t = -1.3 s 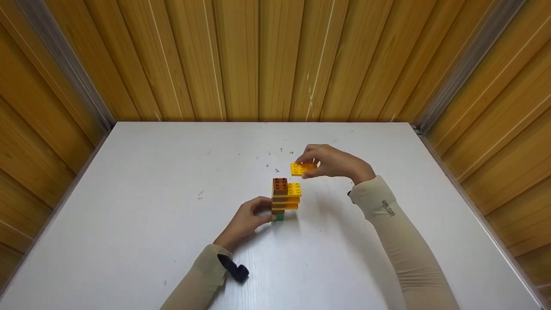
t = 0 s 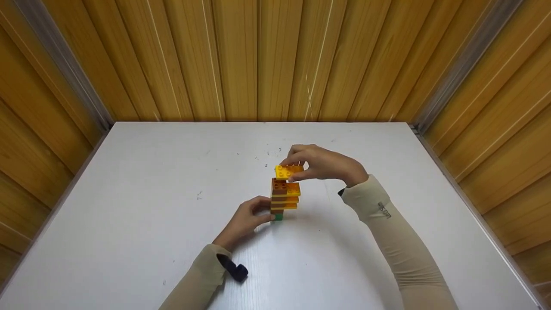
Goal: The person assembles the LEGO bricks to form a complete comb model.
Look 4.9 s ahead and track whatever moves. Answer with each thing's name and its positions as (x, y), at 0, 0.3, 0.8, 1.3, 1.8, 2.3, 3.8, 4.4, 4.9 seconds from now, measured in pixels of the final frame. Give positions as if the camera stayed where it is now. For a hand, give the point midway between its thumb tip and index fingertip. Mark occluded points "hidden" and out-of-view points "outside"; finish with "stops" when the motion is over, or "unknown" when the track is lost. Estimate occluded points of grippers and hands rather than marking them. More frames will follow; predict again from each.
flat yellow LEGO plate: (288, 171) (286, 174) (285, 178) (286, 180) (286, 181) (285, 182) (286, 183) (285, 179) (282, 171)

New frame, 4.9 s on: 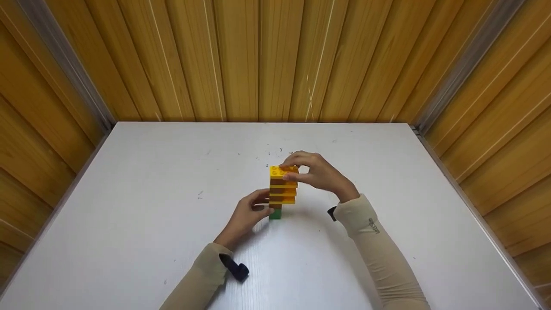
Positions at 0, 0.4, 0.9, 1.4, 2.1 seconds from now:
flat yellow LEGO plate: (283, 171) (282, 164) (277, 152) (281, 148) (282, 154)
brown, yellow and green LEGO comb assembly: (278, 196) (277, 191) (273, 182) (276, 177) (278, 177)
left hand: (278, 202) (277, 194) (273, 184) (276, 180) (279, 180)
right hand: (286, 177) (291, 166) (294, 170) stops

